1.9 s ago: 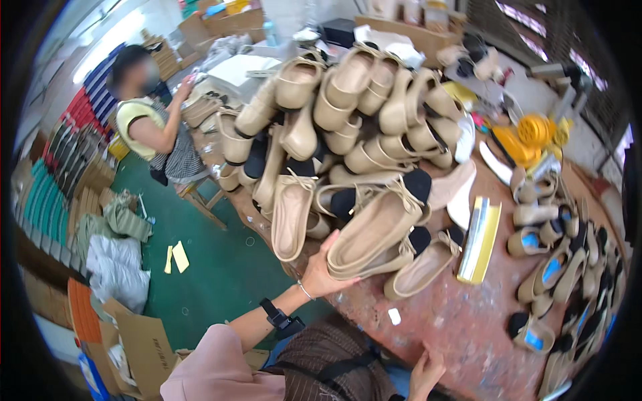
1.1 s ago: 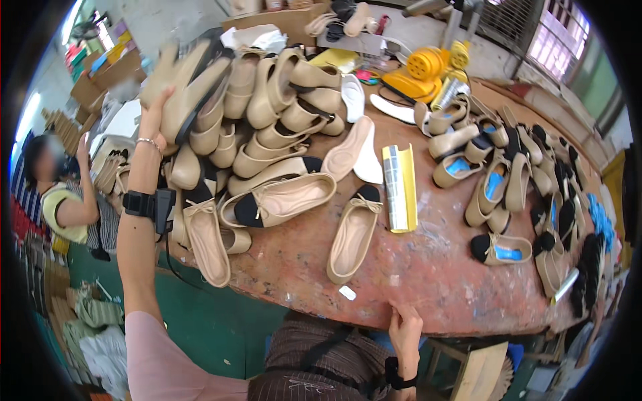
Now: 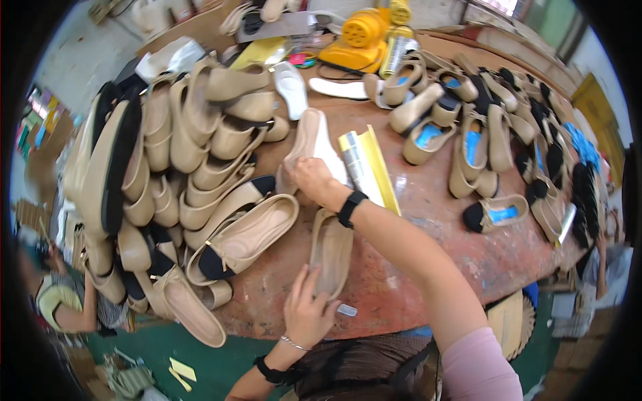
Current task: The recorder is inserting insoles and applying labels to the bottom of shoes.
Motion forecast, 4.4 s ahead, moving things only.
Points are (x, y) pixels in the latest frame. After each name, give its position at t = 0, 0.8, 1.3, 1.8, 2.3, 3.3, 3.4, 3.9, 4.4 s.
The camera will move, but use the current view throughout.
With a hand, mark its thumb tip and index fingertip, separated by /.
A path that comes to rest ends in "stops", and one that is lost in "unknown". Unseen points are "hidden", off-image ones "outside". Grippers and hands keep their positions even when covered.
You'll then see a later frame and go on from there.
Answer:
beige flat with black toe: (331, 251) (307, 257) (324, 246) stops
beige flat with black toe: (500, 138) (500, 138) (500, 138) (500, 138) (500, 138) (363, 317) (362, 319) (362, 322) (372, 325)
beige and white insole: (329, 155) (378, 214) (453, 279) (480, 304) (511, 310) (435, 319) (426, 322) (413, 318) (412, 315)
beige and white insole: (303, 148) (375, 211) (456, 253) (459, 259) (445, 140) hidden hidden hidden hidden
left hand: (336, 306)/(323, 303) (356, 268)/(335, 219) (417, 305)/(416, 238) (425, 245)/(434, 231) (429, 155)/(444, 118) (330, 336)/(326, 328) (334, 337)/(327, 328) (324, 329)/(324, 316) (328, 327)/(328, 326)
right hand: (302, 184)/(286, 164) (394, 229)/(397, 193) (471, 332)/(430, 276) (472, 308)/(467, 284) (504, 318)/(498, 299) (417, 331)/(415, 315) (406, 333)/(401, 321) (396, 328)/(399, 311) (396, 324)/(402, 307)

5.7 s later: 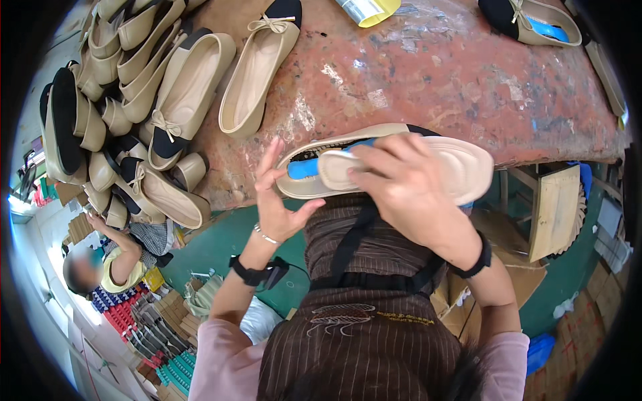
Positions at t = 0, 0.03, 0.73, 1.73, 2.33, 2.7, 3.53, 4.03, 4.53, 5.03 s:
beige flat with black toe: (346, 158) (345, 158) (363, 161) (395, 121) (399, 112) (398, 113) (300, 23) (258, 55) stops
beige flat with black toe: outside outside outside outside outside outside outside outside hidden (477, 33)
beige and white insole: (406, 169) (397, 170) (371, 168) (396, 128) (397, 131) (399, 124) (290, 39) (251, 65) stops
beige and white insole: hidden hidden hidden hidden hidden hidden outside outside hidden (575, 192)
left hand: (324, 197)/(295, 165) (328, 197)/(293, 159) (333, 214)/(282, 148) (390, 214)/(386, 183) (383, 213)/(380, 192) (388, 213)/(382, 194) (258, 145)/(250, 138) (259, 141)/(244, 132) outside (397, 115)/(368, 91)
right hand: (373, 186)/(362, 173) (362, 188)/(352, 176) (324, 197)/(299, 179) (410, 127)/(411, 104) (387, 149)/(389, 117) (378, 148)/(380, 110) (488, 13)/outside outside (615, 170)/(608, 126) (572, 181)/(565, 138)

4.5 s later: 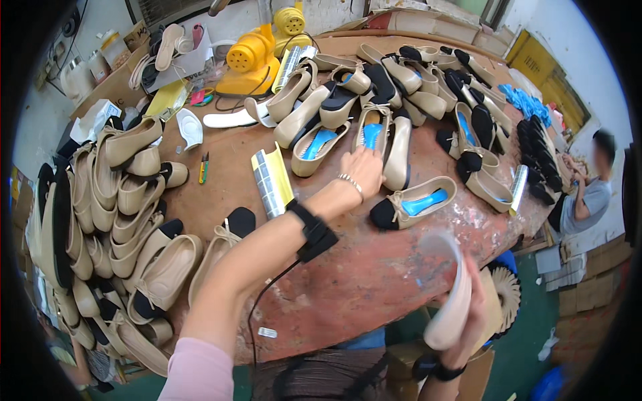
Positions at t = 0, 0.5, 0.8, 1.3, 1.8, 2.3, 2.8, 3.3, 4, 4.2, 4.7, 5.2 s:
beige flat with black toe: (372, 133) (349, 279) (292, 329) (284, 332) (283, 331) (284, 334) (298, 312) (302, 307) (298, 305) (303, 303) (211, 235) (210, 252)
beige and white insole: (449, 291) (431, 322) (353, 313) (296, 334) (295, 333) (290, 334) (294, 322) (303, 316) (299, 312) (306, 310) (211, 244) (211, 265)
left hand: (381, 179)/(372, 160) (315, 320)/(300, 313) (262, 357)/(255, 346) (281, 361)/(223, 338) (283, 366)/(235, 325) (252, 342)/(247, 333) (312, 363)/(301, 334) (312, 362)/(305, 340) (313, 362)/(303, 351) (317, 362)/(308, 338) (212, 303)/(207, 300) (236, 304)/(189, 281)
right hand: (470, 288)/(466, 260) (447, 307)/(442, 280) (375, 319)/(376, 296) (272, 356)/(261, 344) (272, 352)/(257, 341) (286, 349)/(276, 340) (310, 299)/(312, 282) (309, 305)/(301, 284) (300, 300)/(300, 278) (305, 297)/(307, 283) (374, 281)/(359, 267) (295, 164)/(283, 156)

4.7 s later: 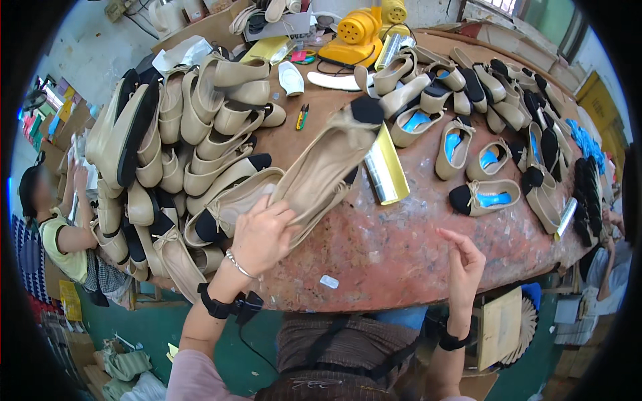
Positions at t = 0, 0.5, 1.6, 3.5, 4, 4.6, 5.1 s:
beige flat with black toe: (323, 165) (305, 189) (324, 193) stops
beige flat with black toe: hidden hidden (440, 60) (440, 60) (440, 60) (445, 64) (372, 285)
beige and white insole: (316, 175) (298, 200) stops
beige and white insole: (363, 79) (363, 79) (494, 292) (486, 297) (471, 298) (471, 297) (478, 295)
beige flat with black sole: (435, 96) (435, 96) (435, 96) (453, 119) (451, 118) (451, 118) hidden
beige flat with blue inner strip: (403, 96) (403, 96) (403, 96) (403, 96) (413, 105) (405, 122) hidden
left hand: (294, 234)/(289, 231) (305, 247)/(273, 210) (429, 231)/(443, 202) (438, 125)/(436, 118) (422, 124)/(406, 119) (466, 75)/(454, 75) (318, 318)/(323, 315)
right hand: (450, 248)/(442, 231) (397, 132)/(386, 123) (509, 284)/(503, 264) (510, 284)/(491, 274) (497, 285)/(477, 277) (495, 287)/(477, 273) (494, 280)/(484, 269)

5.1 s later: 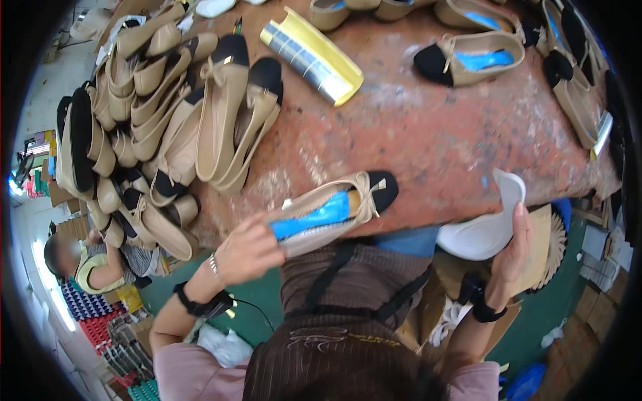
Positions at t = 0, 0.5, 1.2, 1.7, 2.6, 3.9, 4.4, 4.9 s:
beige flat with black toe: (329, 213) (298, 214) (297, 216) (291, 220) (334, 189) (342, 187) (232, 218) (101, 93)
beige and white insole: (488, 226) (335, 213) (324, 217) (331, 216) (324, 201) (347, 196) (249, 213) hidden
yellow sheet of silver labels: (311, 57) (311, 57) (311, 57) (311, 57) (311, 57) (311, 57) (311, 57) (294, 56)
left hand: (276, 257)/(277, 255) (300, 255)/(244, 209) (302, 260)/(245, 211) (278, 255)/(270, 221) (341, 259)/(333, 250) (344, 259)/(341, 241) (251, 283)/(253, 261) (90, 95)/(83, 94)
right hand: (512, 205)/(499, 184) (298, 239)/(287, 226) (289, 240)/(282, 225) (292, 244)/(279, 229) (327, 206)/(322, 193) (344, 166)/(348, 153) (396, 121)/(385, 108) (346, 63)/(358, 47)

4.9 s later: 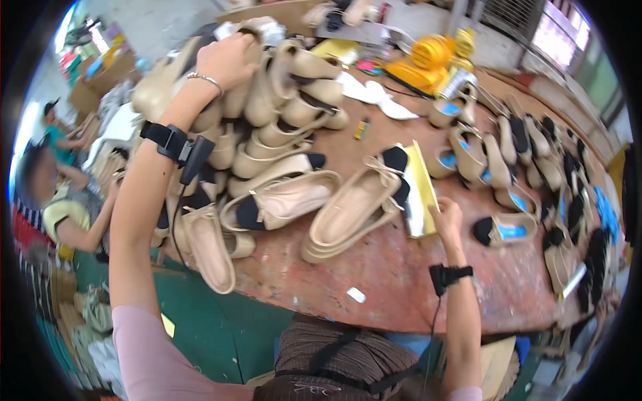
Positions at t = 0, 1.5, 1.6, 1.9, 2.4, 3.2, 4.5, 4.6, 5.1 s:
yellow sheet of silver labels: (419, 190) (373, 351) (373, 351) (371, 353) (368, 354) (360, 348) (369, 343) (371, 338) (367, 350)
small silver label: hidden hidden hidden hidden (401, 343) (404, 341) (405, 306) stops
left hand: (247, 64)/(236, 53) (375, 336)/(383, 329) (378, 338)/(383, 331) (379, 339)/(381, 334) (385, 340)/(383, 338) (380, 335)/(379, 332) (376, 335)/(385, 326) (378, 335)/(380, 328) (377, 341)/(377, 338)
right hand: (429, 206)/(439, 198) (409, 340)/(412, 336) (406, 341)/(408, 337) (409, 341)/(412, 337) (407, 342)/(412, 336) (410, 346)/(410, 339) (398, 334)/(407, 311) (399, 334)/(408, 313) (396, 341)/(406, 315)

